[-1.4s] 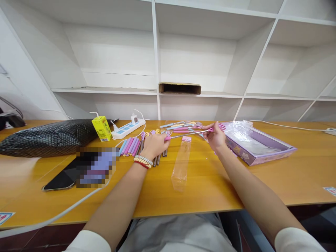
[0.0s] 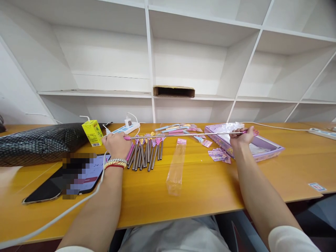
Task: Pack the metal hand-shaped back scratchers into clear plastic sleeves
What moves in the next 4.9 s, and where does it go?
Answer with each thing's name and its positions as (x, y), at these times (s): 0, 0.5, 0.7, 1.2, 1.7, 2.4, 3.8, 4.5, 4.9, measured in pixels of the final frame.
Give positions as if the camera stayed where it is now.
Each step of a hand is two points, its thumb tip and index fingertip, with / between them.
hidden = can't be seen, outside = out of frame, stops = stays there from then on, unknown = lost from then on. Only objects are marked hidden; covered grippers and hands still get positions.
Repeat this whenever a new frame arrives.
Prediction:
metal back scratcher with pink hand-shaped head: (188, 135) (184, 134) (183, 134) (183, 135) (186, 136) (191, 139) (182, 141) (185, 141) (190, 135)
pink handle grip: (126, 138) (123, 137) (121, 136) (122, 137) (135, 137) hidden hidden (175, 147) (174, 146)
left hand: (126, 137)/(127, 139) (123, 137)/(124, 136) (120, 138)/(121, 134) (125, 135)/(124, 136) (136, 139)/(134, 141) (166, 147)/(163, 148) (173, 149)/(170, 151) (175, 148)/(173, 150) (173, 147)/(171, 149)
right hand: (254, 126)/(244, 132) (248, 127)/(246, 129) (252, 128)/(247, 127) (261, 132)/(247, 128) (245, 130)/(239, 129) (217, 127)/(211, 128) (190, 130)/(188, 131) (182, 144)/(180, 142) (193, 132)/(192, 133)

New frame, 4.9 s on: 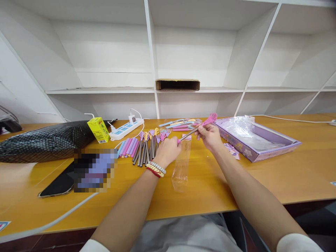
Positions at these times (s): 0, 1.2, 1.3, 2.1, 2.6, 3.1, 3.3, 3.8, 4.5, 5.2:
metal back scratcher with pink hand-shaped head: (195, 130) (214, 125) (215, 125) (222, 125) stops
pink handle grip: (178, 141) (191, 144) (191, 146) (194, 144) (195, 143) (194, 146) stops
left hand: (177, 142)/(176, 145) (195, 149)/(191, 145) (194, 148)/(190, 145) (197, 146)/(192, 144) (199, 151)/(196, 145) (196, 149)/(192, 145) (195, 149)/(190, 144) (198, 148)/(191, 143) (199, 154)/(199, 146) (201, 151)/(191, 145)
right hand: (199, 127)/(198, 128) (196, 126)/(203, 138) (194, 129)/(203, 138) (198, 130)/(208, 136) stops

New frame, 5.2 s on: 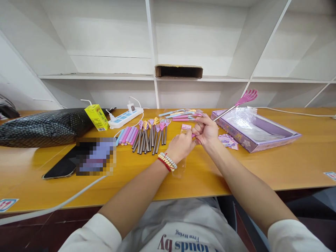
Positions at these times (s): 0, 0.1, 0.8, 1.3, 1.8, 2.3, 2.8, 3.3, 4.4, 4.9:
metal back scratcher with pink hand-shaped head: (222, 115) (223, 114) (222, 114) (221, 114) (221, 115) (216, 106) (225, 111) (226, 109) (246, 112) (211, 118)
pink handle grip: (193, 136) (193, 136) (194, 135) (194, 135) (193, 135) (189, 133) (189, 136) (190, 134) (164, 135) (154, 128)
left hand: (199, 140)/(190, 135) (200, 140)/(190, 135) (199, 141)/(195, 137) (200, 139)/(192, 134) (202, 138)/(189, 133) (200, 141)/(189, 134) (202, 139)/(190, 141) (200, 142)/(193, 135) (172, 124)/(171, 130) (156, 117)/(157, 121)
right hand: (197, 119)/(207, 123) (197, 119)/(207, 123) (200, 117)/(208, 124) (197, 118)/(207, 123) (201, 116)/(209, 123) (197, 121)/(203, 125) (198, 118)/(210, 125) (207, 116)/(211, 122) (232, 110)/(232, 120) (206, 112)/(203, 126)

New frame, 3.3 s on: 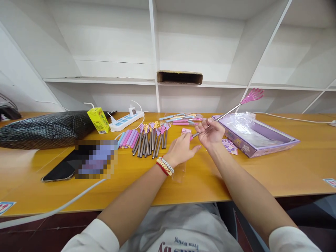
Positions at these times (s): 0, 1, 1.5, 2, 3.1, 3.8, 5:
metal back scratcher with pink hand-shaped head: (226, 115) (246, 118) (211, 122) (203, 131) stops
pink handle grip: (191, 138) (165, 139) (155, 131) (157, 120) hidden hidden hidden
left hand: (200, 146)/(194, 140) (173, 128)/(172, 134) (157, 121)/(159, 125) (160, 120)/(160, 125) (127, 133)/(120, 136) (113, 149)/(121, 137) (123, 149)/(121, 131)
right hand: (208, 121)/(211, 127) (231, 115)/(232, 125) (207, 117)/(204, 131) (201, 123)/(198, 134) (198, 123)/(196, 133) stops

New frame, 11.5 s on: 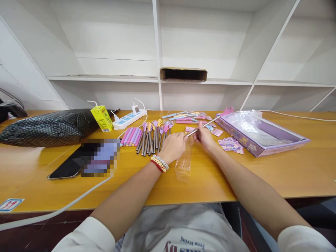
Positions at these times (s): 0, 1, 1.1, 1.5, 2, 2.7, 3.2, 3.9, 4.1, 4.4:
metal back scratcher with pink hand-shaped head: (207, 124) (202, 127) (203, 126) (201, 129) (198, 131) (193, 132) (170, 129) (159, 133) (159, 133) hidden
left hand: (186, 138)/(184, 141) (182, 137)/(180, 138) (180, 132)/(179, 142) (182, 130)/(184, 141) (177, 138)/(169, 140) (184, 140)/(177, 141) (170, 132)/(168, 134) (162, 137)/(160, 133) (162, 138)/(163, 135) (177, 138)/(175, 136)
right hand: (202, 121)/(197, 134) (213, 118)/(210, 124) (210, 119)/(208, 124) (212, 117)/(209, 123) (228, 114)/(222, 120) (199, 121)/(200, 123) (197, 127)/(193, 130) (192, 132)/(192, 139) (189, 137)/(191, 140) (188, 140)/(190, 141)

